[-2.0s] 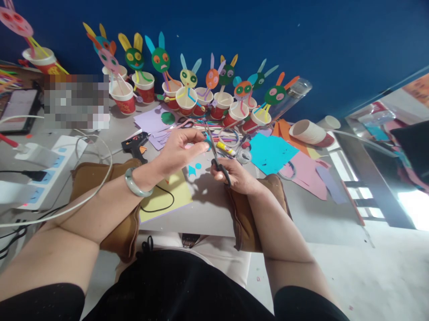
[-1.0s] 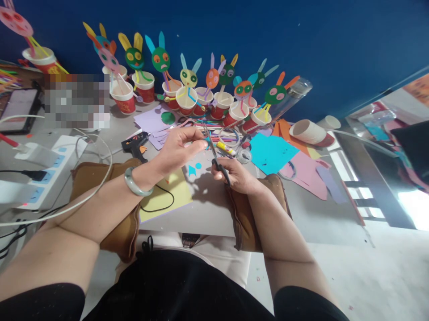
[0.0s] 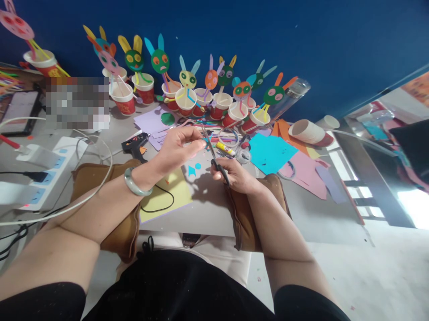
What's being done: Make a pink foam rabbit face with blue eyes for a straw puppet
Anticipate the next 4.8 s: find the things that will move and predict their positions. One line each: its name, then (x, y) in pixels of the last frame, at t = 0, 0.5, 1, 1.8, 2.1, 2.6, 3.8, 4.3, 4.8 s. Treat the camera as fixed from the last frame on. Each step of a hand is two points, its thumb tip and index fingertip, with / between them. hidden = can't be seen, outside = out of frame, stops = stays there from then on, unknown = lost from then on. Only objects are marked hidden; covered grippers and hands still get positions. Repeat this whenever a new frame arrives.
black-handled scissors: (214, 157) (214, 157) (214, 157) (217, 154) (233, 147) (218, 190) (247, 169) (250, 177) (249, 177)
small blue foam piece: (206, 140) (205, 140) (205, 140) (203, 139) (197, 126) (198, 130) (211, 180) stops
left hand: (204, 144)/(199, 149) (204, 144)/(200, 148) (204, 144)/(200, 147) (204, 142)/(198, 144) (198, 126)/(193, 130) (198, 131)/(196, 135) (206, 180)/(208, 181) (209, 176)/(206, 182) (207, 176)/(206, 178)
right hand: (212, 176)/(219, 178) (211, 174)/(217, 177) (211, 174)/(219, 177) (209, 164)/(222, 172) (223, 135)/(229, 151) (225, 192)/(227, 187) (249, 169)/(253, 167) (255, 172)/(256, 169) (241, 139)/(239, 142)

